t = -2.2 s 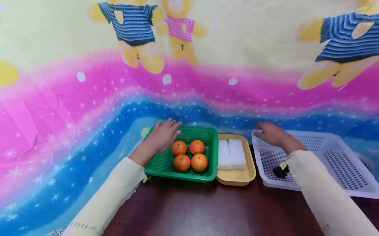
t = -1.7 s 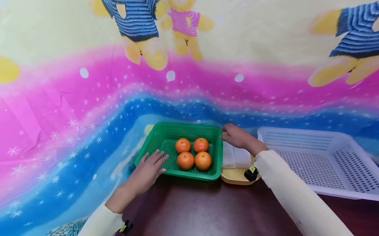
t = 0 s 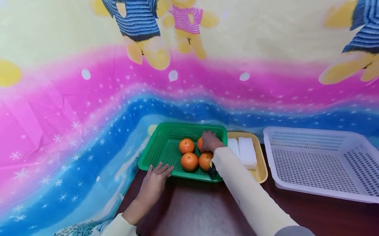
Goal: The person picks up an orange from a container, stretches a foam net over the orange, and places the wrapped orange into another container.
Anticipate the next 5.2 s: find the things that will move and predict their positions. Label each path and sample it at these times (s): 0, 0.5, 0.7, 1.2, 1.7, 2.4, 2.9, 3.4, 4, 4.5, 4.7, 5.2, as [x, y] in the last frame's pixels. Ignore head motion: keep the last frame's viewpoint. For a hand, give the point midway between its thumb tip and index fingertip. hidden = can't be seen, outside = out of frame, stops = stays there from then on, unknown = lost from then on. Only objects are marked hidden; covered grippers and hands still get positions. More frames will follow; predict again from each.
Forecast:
orange: [204, 144] [206, 134] [209, 132] [225, 143] [242, 160] [250, 200] [249, 213] stops
left hand: [172, 172] [172, 171] [178, 161] [216, 146] [241, 157] [251, 199] [252, 213] [250, 214] [250, 213] [250, 211] [248, 200] [245, 193]
right hand: [204, 141] [206, 134] [209, 131] [226, 142] [242, 160] [251, 203] [250, 217] [249, 216] [249, 215] [249, 187] [250, 168] [250, 154]

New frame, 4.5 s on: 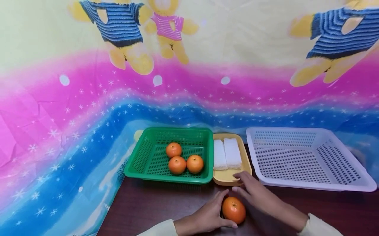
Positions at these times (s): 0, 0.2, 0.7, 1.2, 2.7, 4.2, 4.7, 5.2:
white foam net: [233, 151] [233, 151] [233, 151] [231, 149] [246, 153] [254, 184] [245, 181] [234, 185]
left hand: [235, 207] [233, 196] [230, 190] [230, 189] [236, 208] [237, 181] [232, 179] [233, 185]
right hand: [234, 183] [234, 166] [234, 153] [235, 150] [246, 157] [242, 185] [240, 183] [240, 182]

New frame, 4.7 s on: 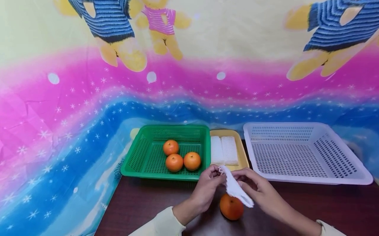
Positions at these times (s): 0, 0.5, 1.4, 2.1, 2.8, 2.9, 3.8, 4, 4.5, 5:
white foam net: [236, 187] [226, 189] [236, 179] [234, 197] [233, 203] [234, 204] [232, 203] [232, 203] [233, 203] [232, 200]
left hand: [228, 176] [230, 182] [219, 168] [219, 183] [217, 193] [217, 193] [218, 194] [219, 195] [220, 197] [222, 193]
right hand: [236, 180] [237, 179] [254, 173] [255, 189] [245, 195] [247, 194] [244, 194] [245, 195] [247, 197] [249, 194]

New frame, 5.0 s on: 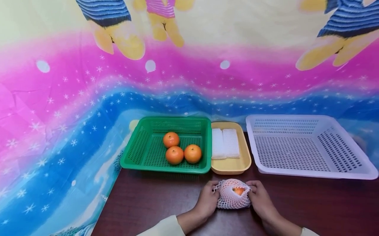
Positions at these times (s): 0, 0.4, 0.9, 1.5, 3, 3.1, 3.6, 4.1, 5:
orange: [234, 193] [235, 187] [240, 189] [239, 191] [239, 174] [239, 174] [245, 174] [275, 122] [264, 135]
white foam net: [233, 194] [235, 187] [240, 188] [239, 190] [240, 177] [240, 177] [246, 176] [273, 121] [262, 135]
left hand: [223, 187] [226, 183] [231, 181] [230, 178] [237, 169] [237, 169] [240, 167] [259, 167] [271, 174]
right hand: [250, 188] [251, 178] [252, 177] [249, 176] [249, 171] [247, 172] [250, 170] [277, 125] [269, 133]

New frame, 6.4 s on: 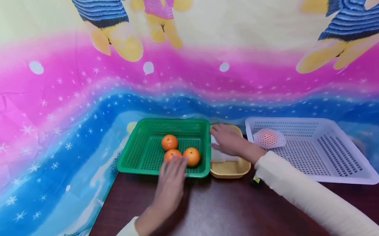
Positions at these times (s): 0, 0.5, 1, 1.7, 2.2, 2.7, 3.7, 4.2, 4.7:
orange: [191, 157] [191, 157] [191, 155] [196, 137] [218, 136] [238, 150] [244, 181] [236, 189] [234, 198]
left hand: [189, 167] [154, 171] [153, 171] [153, 170] [153, 171] [162, 164] [246, 178] [238, 188] [236, 197]
right hand: [212, 140] [191, 158] [191, 157] [193, 138] [217, 135] [237, 150] [245, 183] [237, 191] [236, 199]

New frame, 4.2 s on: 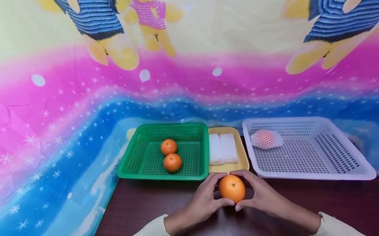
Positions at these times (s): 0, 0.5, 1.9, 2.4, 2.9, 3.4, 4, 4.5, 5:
orange: [232, 189] [231, 199] [230, 202] stops
white foam net: [216, 148] [216, 148] [216, 148] [216, 148] [216, 148] [213, 146] [213, 146] [213, 142] [218, 136]
left hand: [235, 188] [234, 198] [232, 200] stops
right hand: [234, 191] [234, 200] [233, 204] [230, 166] [220, 146] [218, 143] [217, 150] [220, 145] [225, 137]

